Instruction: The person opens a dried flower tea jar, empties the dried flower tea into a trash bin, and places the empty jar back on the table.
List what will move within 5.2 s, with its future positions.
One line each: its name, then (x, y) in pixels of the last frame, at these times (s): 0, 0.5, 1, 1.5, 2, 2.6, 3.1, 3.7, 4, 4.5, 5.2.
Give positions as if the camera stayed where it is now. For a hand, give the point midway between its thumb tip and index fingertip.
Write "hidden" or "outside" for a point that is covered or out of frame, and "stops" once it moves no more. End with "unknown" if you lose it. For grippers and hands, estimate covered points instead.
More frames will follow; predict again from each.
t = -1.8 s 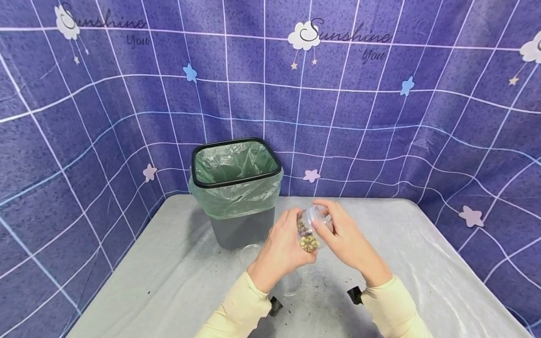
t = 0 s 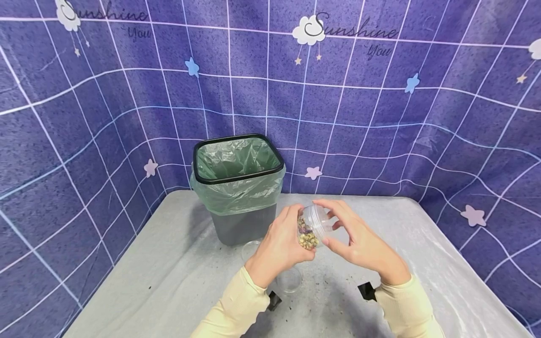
right hand: (313, 221) (318, 225) (318, 226) (314, 212) (315, 209) (315, 213) (313, 214) (313, 216) (313, 217) (315, 220) (320, 217)

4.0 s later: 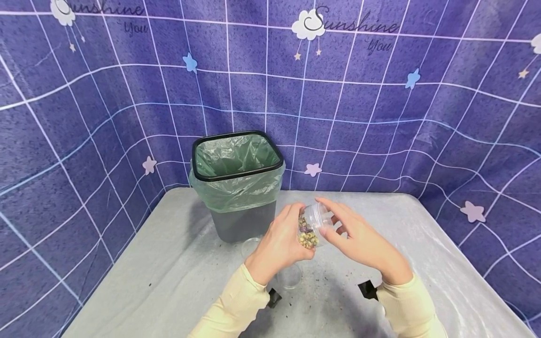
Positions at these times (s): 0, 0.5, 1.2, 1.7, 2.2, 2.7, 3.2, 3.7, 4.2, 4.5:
clear plastic jar: (310, 225) (310, 226) (310, 224) (307, 219) (304, 217) (301, 215) stops
large clear jar lid: (322, 217) (323, 219) (328, 218) (345, 221) (358, 249) (363, 265) (363, 276) (364, 278) stops
dried flower tea: (307, 237) (306, 237) (305, 234) (301, 230) (299, 228) (296, 226) stops
left hand: (304, 229) (303, 229) (302, 227) (298, 223) (296, 222) (293, 218) stops
right hand: (313, 214) (315, 217) (320, 214) (337, 216) (343, 242) (349, 260) (353, 272) (352, 276) stops

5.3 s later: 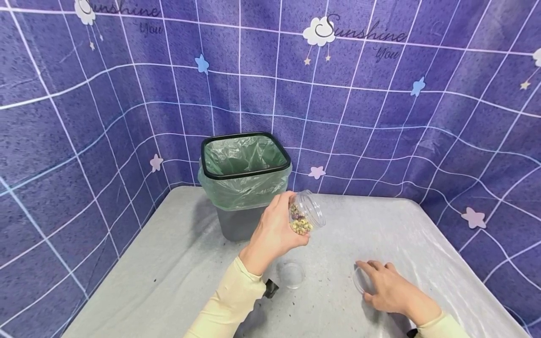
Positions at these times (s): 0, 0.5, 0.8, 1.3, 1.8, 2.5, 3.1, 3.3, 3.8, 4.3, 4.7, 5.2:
clear plastic jar: (305, 213) (298, 207) (291, 203) (277, 195) (251, 190) (223, 174) (213, 164) (211, 161) (208, 159) (207, 156) (209, 147) (207, 134)
dried flower tea: (300, 224) (292, 219) (286, 215) (273, 209) (247, 203) (221, 187) (212, 177) (212, 175) (209, 171) (207, 168) (209, 160) (207, 148)
left hand: (296, 216) (290, 210) (283, 207) (268, 199) (244, 193) (215, 178) (205, 171) (203, 168) (201, 166) (201, 163) (201, 153) (200, 142)
right hand: (355, 279) (353, 270) (345, 258) (332, 241) (317, 218) (287, 180) (267, 171) (265, 170) (266, 173) stops

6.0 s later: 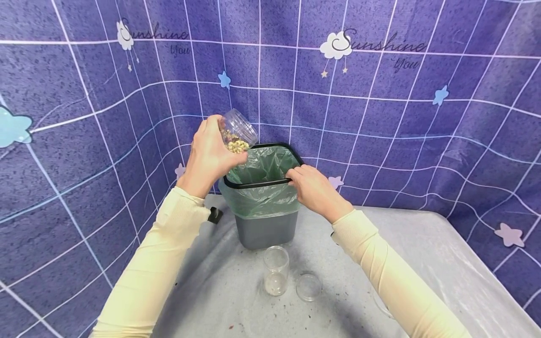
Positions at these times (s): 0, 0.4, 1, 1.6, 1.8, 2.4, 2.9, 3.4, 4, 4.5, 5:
clear plastic jar: (238, 132) (242, 131) (243, 136) (242, 142) (242, 143) (243, 144) (245, 145) stops
dried flower tea: (236, 145) (241, 143) (241, 147) (241, 151) (241, 152) (242, 154) stops

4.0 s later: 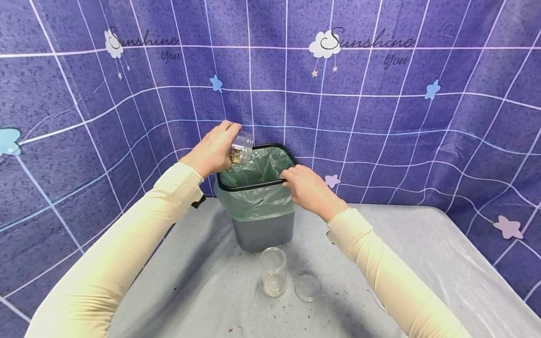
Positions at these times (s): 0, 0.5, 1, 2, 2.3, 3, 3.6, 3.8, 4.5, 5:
left hand: (227, 145) (228, 144) (229, 146) (230, 147) (230, 146) (232, 142) (236, 140) (237, 140) (242, 147) (245, 151)

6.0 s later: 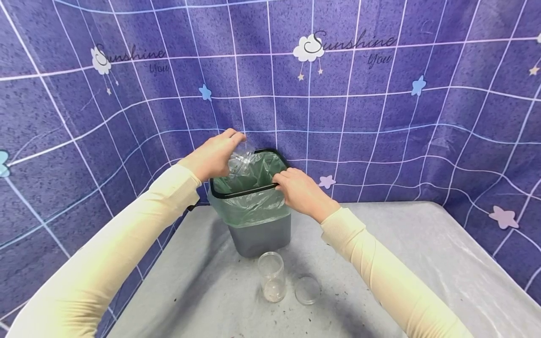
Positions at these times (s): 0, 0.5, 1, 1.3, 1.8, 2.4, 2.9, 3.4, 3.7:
clear plastic jar: (238, 155) (235, 151) (235, 145) (235, 143) (242, 144) (256, 151) (269, 168) (284, 186) (294, 197)
left hand: (229, 152) (224, 153) (226, 152) (230, 151) (241, 150) (255, 156) (268, 173) (283, 192) (295, 204)
right hand: (270, 187) (271, 186) (270, 186) (270, 186) (269, 186) (273, 184) (296, 186) (324, 202) (340, 210)

